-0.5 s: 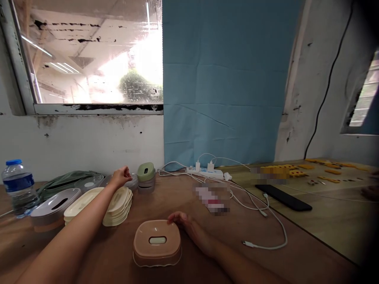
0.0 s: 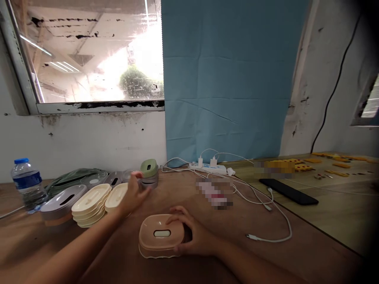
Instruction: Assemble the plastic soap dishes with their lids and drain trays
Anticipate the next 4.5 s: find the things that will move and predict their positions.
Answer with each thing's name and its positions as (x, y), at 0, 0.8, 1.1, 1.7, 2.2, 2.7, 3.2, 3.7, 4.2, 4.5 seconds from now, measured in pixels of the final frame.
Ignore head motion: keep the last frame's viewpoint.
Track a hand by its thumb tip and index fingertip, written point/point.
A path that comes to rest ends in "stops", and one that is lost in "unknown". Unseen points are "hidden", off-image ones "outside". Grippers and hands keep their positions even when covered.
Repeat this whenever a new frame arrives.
pink slotted soap dish shell: (162, 234) (162, 224) (164, 217) (160, 195) (146, 198) (143, 199) stops
cream drain tray: (160, 254) (160, 240) (162, 239) (156, 248) (109, 192) (119, 192) stops
left hand: (147, 189)/(142, 177) (148, 243)/(145, 206) (148, 251)/(147, 206) (144, 282)/(147, 248) (112, 206)/(105, 205) (130, 195)/(123, 195) (129, 199)/(125, 199) (136, 219)/(136, 221) (138, 242)/(132, 246) (138, 242)/(132, 245)
right hand: (177, 253)/(168, 224) (170, 235)/(167, 215) (175, 222)/(169, 213) (157, 203)/(164, 192) (145, 214)/(149, 199) (144, 213)/(146, 205) (147, 212)/(145, 206) (159, 213)/(157, 208) (179, 225)/(182, 230) (179, 227)/(182, 232)

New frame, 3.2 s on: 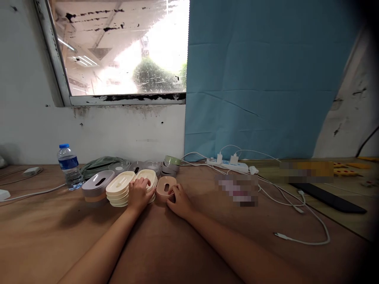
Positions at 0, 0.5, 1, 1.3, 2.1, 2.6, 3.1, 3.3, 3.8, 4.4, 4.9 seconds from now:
pink slotted soap dish shell: (166, 189) (167, 189) (167, 189) (167, 189) (167, 189) (167, 189) (167, 188) (168, 188) (183, 207) (181, 222) (180, 223)
left hand: (154, 187)/(150, 187) (164, 205)/(162, 207) (166, 225)/(160, 228) (165, 225)/(159, 227) unknown
right hand: (170, 200)/(168, 195) (183, 202)/(180, 198) (202, 216)/(205, 221) (202, 217)/(206, 222) (201, 218)/(206, 222) (201, 218)/(205, 222) (199, 216)/(203, 220) (200, 215)/(203, 220) (207, 206)/(208, 212) (201, 201)/(204, 208) (195, 228)/(189, 209)

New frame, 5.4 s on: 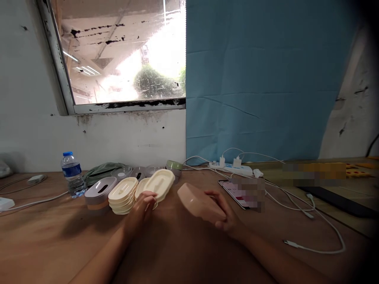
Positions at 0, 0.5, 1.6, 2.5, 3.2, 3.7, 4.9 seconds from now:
pink slotted soap dish shell: (201, 204) (198, 203) (194, 226) (192, 226) (188, 224) stops
cream drain tray: (159, 186) (196, 230) (195, 244) (193, 242) (188, 241) (186, 242) (189, 243)
clear lid with round sticker: (155, 171) (155, 171) (155, 171) (158, 172) (182, 204) (185, 216) (188, 219)
left hand: (153, 203)/(157, 202) (176, 235)/(178, 229) (182, 252)/(186, 225) (157, 172)/(161, 167) (162, 197)/(158, 193) (167, 202)/(165, 199) (179, 233)/(180, 211)
right hand: (218, 222)/(206, 193) (209, 218)/(207, 196) (212, 252)/(198, 221) (211, 251)/(197, 221) (198, 235)/(202, 189) (200, 242)/(193, 201) (203, 245)/(196, 208)

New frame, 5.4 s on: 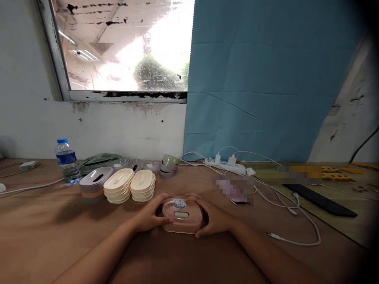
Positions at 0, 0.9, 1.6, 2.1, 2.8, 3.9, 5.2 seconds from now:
pink slotted soap dish shell: (182, 216) (196, 172) (195, 170) (199, 170) stops
clear lid with round sticker: (181, 209) (196, 168) (195, 167) (199, 166) stops
green slotted soap dish shell: (171, 159) (171, 159) (171, 159) (169, 159) (166, 154) (193, 196) (186, 215)
cream drain tray: (142, 181) (142, 181) (142, 181) (142, 181) (142, 181) (144, 176) (185, 232)
left hand: (172, 222)/(174, 197) (160, 200)/(155, 187) (162, 208)/(161, 195) (162, 210)/(164, 201) (161, 210)/(165, 201) (148, 188)/(146, 185) (171, 237)/(178, 212)
right hand: (199, 239)/(185, 202) (190, 175)/(200, 166) (187, 169)/(195, 159) (169, 160)/(172, 158) (164, 164)/(165, 159) (198, 209)/(206, 202) (201, 234)/(191, 201)

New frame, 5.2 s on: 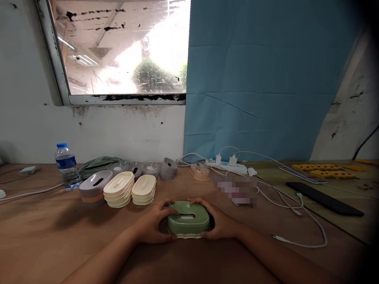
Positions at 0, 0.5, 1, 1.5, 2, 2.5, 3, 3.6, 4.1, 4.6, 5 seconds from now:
clear lid with round sticker: (152, 168) (152, 168) (152, 168) (153, 169) (153, 169) (159, 164) (183, 205) (187, 202) (188, 199) (191, 222) (187, 213)
left hand: (173, 242)/(180, 215) (172, 242)/(182, 218) (171, 215)/(175, 204) (146, 172)/(153, 167) (150, 171)/(155, 167) (149, 161)/(140, 161) (164, 195)/(160, 194) (167, 200)/(171, 196) (169, 202)/(169, 196) (178, 212)/(174, 196) (172, 202)/(168, 191)
right hand: (204, 238)/(192, 204) (206, 247)/(193, 220) (206, 246)/(190, 210) (207, 247)/(190, 209) (206, 246)/(190, 209) (208, 239)/(193, 197) (196, 220)/(198, 191) (205, 210)/(201, 192) (207, 200)/(198, 190) (197, 202)/(192, 196) (195, 225)/(196, 197)

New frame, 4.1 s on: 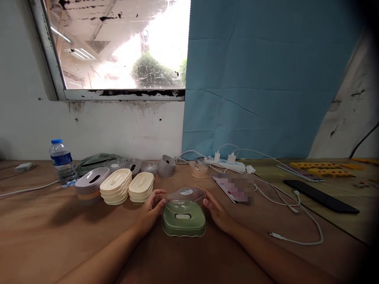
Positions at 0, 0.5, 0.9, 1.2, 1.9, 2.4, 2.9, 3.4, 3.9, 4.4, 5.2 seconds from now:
green slotted soap dish shell: (184, 219) (184, 219) (184, 219) (184, 219) (184, 218) (183, 218) (183, 217) (183, 218) (184, 218) (191, 187) (197, 161)
clear lid with round sticker: (185, 196) (188, 219) (184, 210) (180, 202) (184, 208) (183, 212) (183, 211) (183, 211) (184, 212) (191, 181) (197, 158)
left hand: (166, 199)/(166, 193) (174, 209)/(171, 193) (169, 199)/(165, 189) (167, 202)/(162, 190) (170, 217)/(166, 196) (171, 215)/(170, 201) (173, 225)/(171, 201) (174, 230)/(172, 201) (173, 231)/(171, 201) (160, 196)/(159, 191) (163, 204)/(162, 196)
right hand: (204, 197)/(195, 188) (194, 199)/(190, 193) (192, 223)/(194, 194) (189, 229)/(192, 199) (196, 236)/(189, 200) (197, 238)/(187, 204) (197, 232)/(188, 202) (198, 236)/(189, 204) (201, 241)/(189, 204) unknown

